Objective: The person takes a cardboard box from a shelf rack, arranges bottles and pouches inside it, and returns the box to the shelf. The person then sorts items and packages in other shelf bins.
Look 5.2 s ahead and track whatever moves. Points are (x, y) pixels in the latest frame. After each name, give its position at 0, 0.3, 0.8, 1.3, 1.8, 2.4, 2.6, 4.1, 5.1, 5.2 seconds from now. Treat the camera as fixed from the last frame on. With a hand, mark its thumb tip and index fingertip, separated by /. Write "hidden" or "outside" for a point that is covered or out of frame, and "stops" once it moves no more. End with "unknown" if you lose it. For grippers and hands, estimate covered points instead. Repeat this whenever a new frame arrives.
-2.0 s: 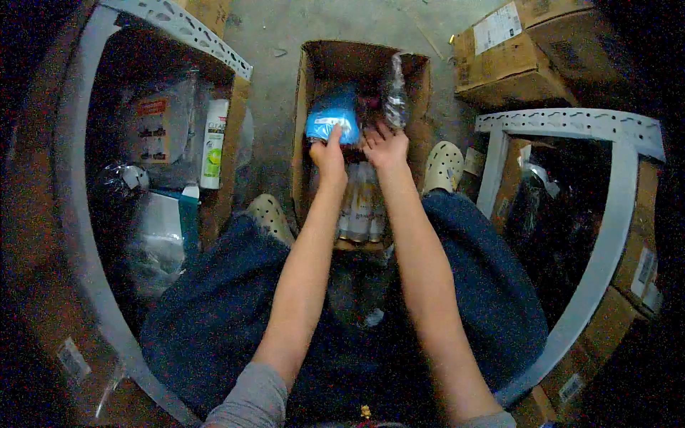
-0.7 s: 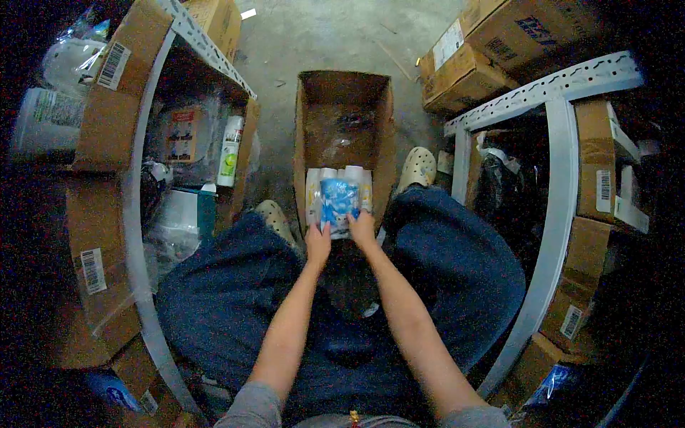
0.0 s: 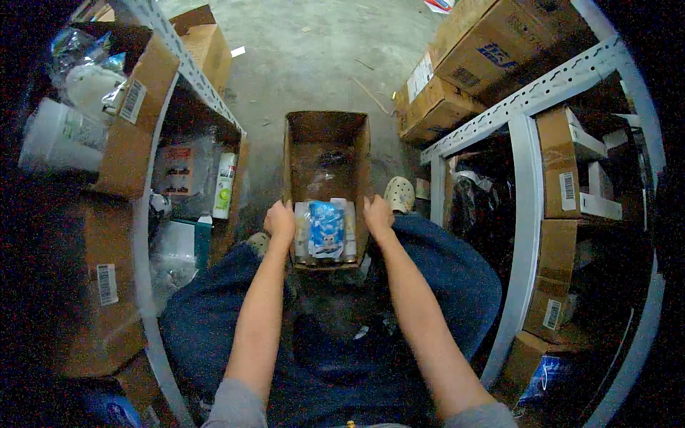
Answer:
open cardboard box with bottles: (326, 190) (328, 190) (323, 193) (335, 162) (385, 60) hidden hidden hidden hidden hidden
left hand: (291, 200)/(281, 205) (290, 199)/(285, 207) (293, 205)/(287, 212) (278, 177)/(269, 184) unknown
right hand: (364, 195)/(375, 199) (360, 195)/(367, 200) (362, 198)/(368, 203) (392, 192)/(398, 196) (622, 190)/(594, 229) unknown

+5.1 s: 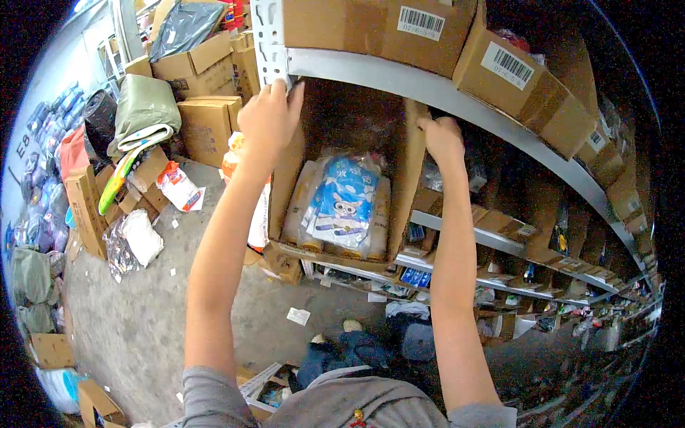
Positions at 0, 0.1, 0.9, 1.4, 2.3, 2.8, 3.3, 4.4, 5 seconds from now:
open cardboard box with bottles: (345, 180) (347, 178) (348, 166) (358, 139) stops
open cardboard box with toothpaste cartons: (447, 180) (447, 180) (447, 180) (447, 180) (448, 173) (453, 195) (451, 191) (456, 192) (456, 192)
clear thank-you plastic bag: (433, 174) (433, 174) (433, 174) (433, 174) (433, 174) (433, 174) (420, 203) (453, 175) (449, 203)
white Sensodyne toothpaste carton: hidden hidden hidden hidden hidden (445, 211) hidden (464, 202) hidden
left hand: (306, 89)/(281, 96) (310, 118)/(289, 110) (345, 240)/(348, 210) (359, 181)/(358, 147) (421, 196)/(424, 187) (412, 241)/(417, 231) (413, 242)/(418, 230) (456, 203)/(456, 172) (448, 193)/(455, 179)
right hand: (419, 122)/(431, 133) (420, 121)/(431, 132) (437, 119)/(436, 131) (500, 210)/(499, 220) (487, 205)/(492, 213) (492, 243)/(498, 251) (443, 218)/(440, 204) (482, 162)/(474, 155) (471, 197)/(470, 190)

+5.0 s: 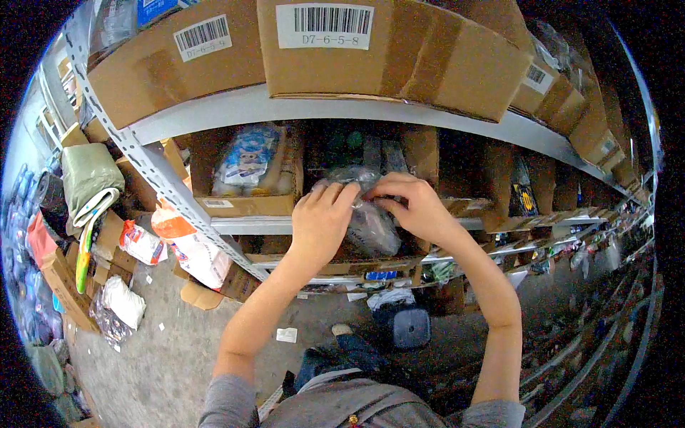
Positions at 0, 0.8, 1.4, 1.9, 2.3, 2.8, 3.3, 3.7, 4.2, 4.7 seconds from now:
left hand: (349, 207)/(352, 189) (339, 213)/(346, 196) (353, 222)/(358, 208) (347, 209)/(348, 197) (348, 206)/(349, 199) (351, 208)/(352, 199) (353, 209)/(352, 201) (347, 217)/(344, 203) (337, 227)/(350, 214) (347, 227)/(345, 219)
right hand: (378, 205)/(376, 195) (368, 215)/(371, 203) (375, 200)/(367, 195) (370, 214)/(374, 202) (361, 218)/(370, 205) (367, 212)/(371, 200) (363, 223)/(374, 209) (358, 232)/(367, 215) (361, 236)/(364, 224) (369, 239)/(369, 227)

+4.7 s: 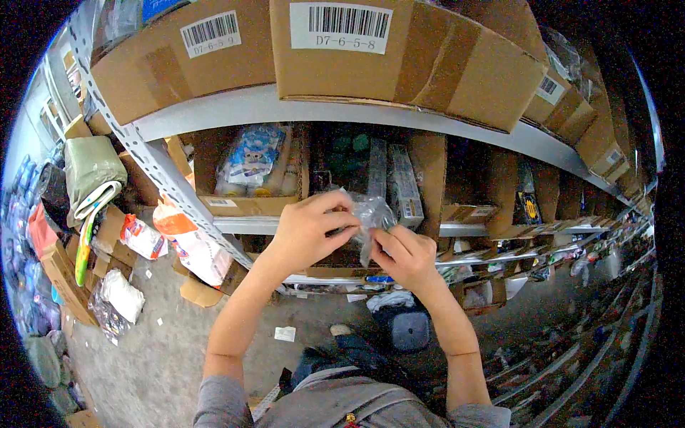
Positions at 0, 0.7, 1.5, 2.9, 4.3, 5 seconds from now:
clear thank-you plastic bag: (366, 223) (373, 224) (369, 223) (363, 226) (358, 223) (374, 211)
left hand: (353, 231)/(352, 223) (358, 235)/(361, 225) (356, 235)/(359, 225) (346, 225)/(345, 219) (332, 212)/(321, 179) (347, 225)/(342, 193)
right hand: (375, 244)/(376, 232) (383, 242)/(379, 235) (377, 240)/(377, 231) (372, 252)/(373, 237) (379, 233)/(386, 217) (403, 203)/(402, 193)

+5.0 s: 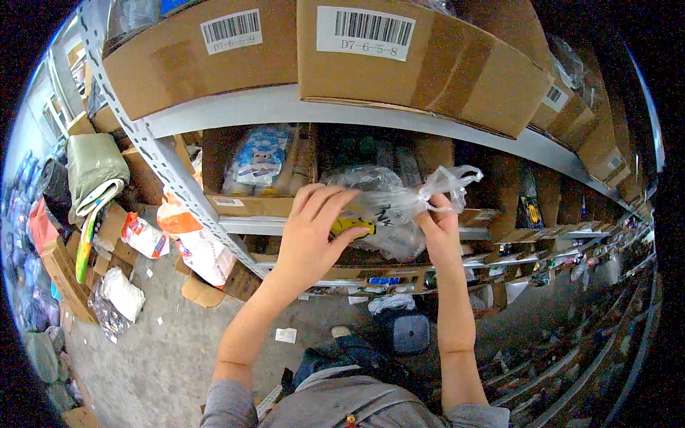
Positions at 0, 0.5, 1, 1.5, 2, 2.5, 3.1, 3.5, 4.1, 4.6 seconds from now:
clear thank-you plastic bag: (383, 212) (387, 218) (394, 230) (377, 226) (364, 219) (360, 206) (392, 208) (357, 206) (230, 275) (255, 269)
white Sensodyne toothpaste carton: hidden hidden hidden (384, 252) hidden hidden (408, 189) (469, 190) (398, 205) (378, 247)
left hand: (357, 225)/(353, 194) (356, 204)/(357, 196) (368, 226)/(366, 205) (288, 190)/(292, 191) (325, 197)/(343, 190) (328, 174)/(342, 159) (343, 215)/(340, 194) (274, 194)/(279, 180) (212, 230)/(225, 213) (214, 251)/(210, 233)
right hand: (411, 205)/(410, 195) (405, 214)/(409, 211) (424, 209)/(430, 215) (471, 210)/(466, 200) (383, 232)/(369, 218) (359, 233)/(354, 226) (406, 223)/(408, 168) (488, 215)/(511, 189) (404, 215)/(430, 173) (357, 245)/(347, 223)

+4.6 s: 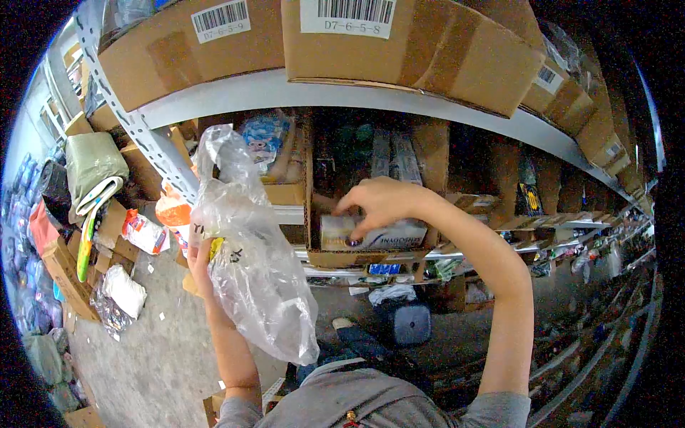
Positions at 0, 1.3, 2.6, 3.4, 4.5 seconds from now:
clear thank-you plastic bag: (252, 257) (337, 228) (340, 203) hidden hidden
white Sensodyne toothpaste carton: (374, 232) hidden (359, 241) stops
left hand: (210, 239)/(206, 222) (320, 255)/(335, 241) (330, 215)/(326, 170) (325, 261)/(317, 227) (316, 257)/(308, 227)
right hand: (352, 230)/(342, 209) (366, 222)/(346, 205) (353, 219)/(349, 209) (373, 73)/(389, 59) (369, 127)/(376, 132)

